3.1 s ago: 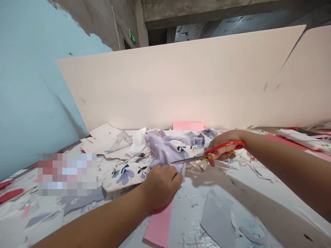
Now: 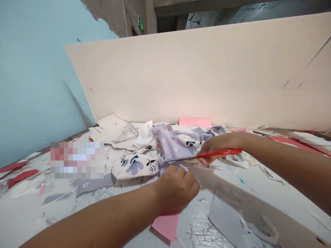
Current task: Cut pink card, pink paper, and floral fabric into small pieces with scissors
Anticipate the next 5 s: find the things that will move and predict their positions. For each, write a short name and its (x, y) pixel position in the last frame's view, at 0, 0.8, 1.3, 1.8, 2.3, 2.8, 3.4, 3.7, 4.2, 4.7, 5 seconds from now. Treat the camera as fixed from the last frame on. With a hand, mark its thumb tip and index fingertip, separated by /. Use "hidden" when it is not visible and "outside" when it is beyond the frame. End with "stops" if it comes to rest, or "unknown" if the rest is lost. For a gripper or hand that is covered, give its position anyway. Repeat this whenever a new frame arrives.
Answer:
red and yellow handled scissors: (206, 156) (201, 157) (193, 160) (198, 164) (241, 174) (240, 240) outside outside outside (215, 236) outside
left hand: (187, 182)/(188, 189) (188, 184)/(189, 189) (189, 185)/(189, 190) (190, 185)/(189, 189) (167, 166)/(161, 171) (155, 166)/(151, 169) (153, 166)/(150, 168) (153, 164)/(150, 166) (156, 164)/(152, 167) (155, 162)/(149, 168) (151, 161)/(158, 157)
right hand: (202, 162)/(211, 165) (194, 167)/(209, 168) (189, 168)/(201, 169) (198, 173)/(203, 174) (222, 160)/(236, 185) (203, 177)/(228, 241) (201, 167)/(210, 239) (197, 166)/(204, 238) (190, 165)/(196, 233) (187, 167)/(199, 210) (220, 195)/(245, 236)

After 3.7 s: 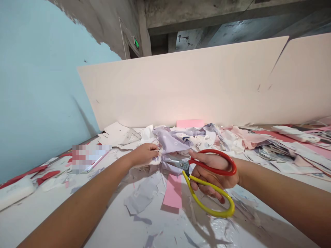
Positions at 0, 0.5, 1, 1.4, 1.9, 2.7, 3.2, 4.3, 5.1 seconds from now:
red and yellow handled scissors: (201, 175) (196, 174) (194, 169) (221, 174) (233, 175) (256, 177) stops
pink card rectangle: (173, 192) (173, 192) (173, 192) (173, 192) (173, 192) (173, 192) (183, 190) (194, 163) (193, 165)
small lilac floral fabric piece: (172, 166) (172, 166) (172, 166) (172, 166) (189, 165) (232, 178) (220, 169) (204, 155) (201, 158)
left hand: (158, 154)/(155, 157) (160, 154)/(157, 157) (159, 153)/(155, 157) (155, 152)/(161, 150) (167, 162)/(168, 167) (175, 166)/(174, 167) (179, 181)/(180, 179) (189, 162)/(184, 152) (187, 164)/(184, 159)
right hand: (189, 149)/(195, 189) (185, 149)/(190, 187) (182, 151)/(192, 175) (203, 162)/(222, 187) unknown

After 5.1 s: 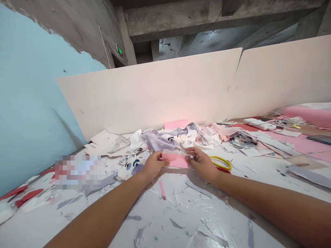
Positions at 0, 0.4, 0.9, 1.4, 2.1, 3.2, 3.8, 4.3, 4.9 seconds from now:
red and yellow handled scissors: (218, 163) (218, 163) (218, 163) (218, 163) (218, 163) (218, 145) (197, 149) (192, 146) (197, 151)
pink card rectangle: (175, 161) (175, 160) (175, 158) (172, 158) hidden (171, 172) stops
small lilac floral fabric piece: (176, 154) (175, 155) (176, 165) (173, 158) (172, 176) (173, 171) (177, 160) (177, 161) (163, 144)
left hand: (170, 161)/(168, 158) (171, 160)/(164, 160) (170, 160)/(167, 159) (164, 159)/(163, 157) (158, 179)/(159, 182) (171, 162)/(169, 160) (177, 147)/(172, 149) (172, 154)/(178, 153) (161, 141)/(158, 139)
right hand: (187, 158)/(185, 152) (184, 159)/(186, 157) (184, 157)/(189, 159) (186, 154)/(185, 154) (195, 174)/(183, 178) (213, 148)/(220, 151) (185, 154)/(192, 153) (180, 153)/(186, 148) (188, 150)/(188, 156)

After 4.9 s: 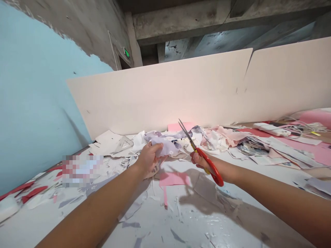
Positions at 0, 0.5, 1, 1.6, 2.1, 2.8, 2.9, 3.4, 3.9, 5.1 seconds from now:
red and yellow handled scissors: (203, 157) (202, 170) (201, 174) (201, 176) (201, 179) (201, 181) (201, 182) (201, 182) (204, 182) (207, 183)
small lilac floral fabric piece: (165, 147) (165, 141) (165, 141) (164, 140) (165, 142) (165, 142) (165, 142) (166, 141) (169, 142) (173, 145)
left hand: (164, 144)/(161, 141) (162, 131)/(160, 132) (166, 136)/(165, 138) (166, 136)/(164, 138) (163, 135)/(161, 138) (162, 136)/(161, 138) (162, 136)/(161, 139) (163, 137)/(162, 139) (167, 139)/(165, 141) (176, 145)/(172, 144)
right hand: (192, 155)/(193, 162) (199, 153)/(189, 176) (200, 151)/(189, 178) (195, 154)/(195, 181) (191, 157)/(194, 185) (191, 160)/(196, 188) (191, 160)/(196, 188) (194, 159)/(193, 188) (197, 157)/(190, 186) (199, 156)/(193, 187)

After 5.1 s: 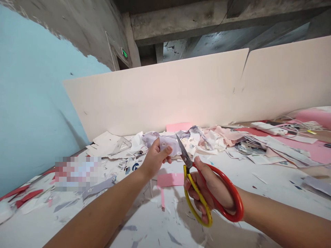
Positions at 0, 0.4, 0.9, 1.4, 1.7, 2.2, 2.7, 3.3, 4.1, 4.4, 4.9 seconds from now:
small lilac floral fabric piece: (170, 145) (170, 146) (169, 146) (170, 145) (172, 146) (172, 146) (174, 147) (174, 150) (175, 150) (173, 149) (173, 152)
left hand: (172, 146)/(169, 145) (177, 153)/(170, 147) (175, 152)/(169, 146) (177, 154)/(170, 144) (179, 156)/(172, 146) (179, 157)/(172, 148) (181, 160)/(175, 152) (182, 162)/(176, 154) (184, 164)/(179, 163) (180, 162)/(175, 163) (179, 168)/(175, 167)
right hand: (195, 156)/(189, 188) (194, 159)/(188, 188) (192, 162)/(192, 190) (191, 163)/(186, 191) (194, 162)/(188, 189) (194, 165)/(192, 189) (193, 160)/(188, 188) (194, 161)/(193, 186) (194, 159)/(188, 186) (196, 160)/(189, 186) (194, 162)/(190, 188)

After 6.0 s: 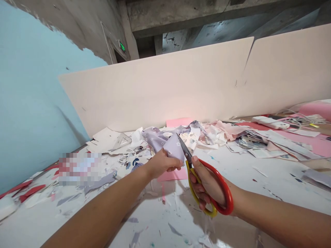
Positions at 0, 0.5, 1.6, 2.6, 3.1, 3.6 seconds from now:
red and yellow handled scissors: (201, 178) (199, 175) (199, 177) (198, 179) (198, 175) (209, 156)
small lilac floral fabric piece: (174, 148) (168, 146) (174, 152) (175, 157) (176, 156) (180, 158)
left hand: (182, 164)/(178, 165) (165, 135)/(172, 143) (171, 139)/(172, 138) (173, 142)/(173, 141) (172, 141)/(172, 140) (172, 138)/(175, 137)
right hand: (191, 157)/(194, 180) (190, 158)/(193, 180) (190, 162)/(187, 177) (189, 163)/(193, 184) (190, 161)/(196, 182) (190, 155)/(197, 159)

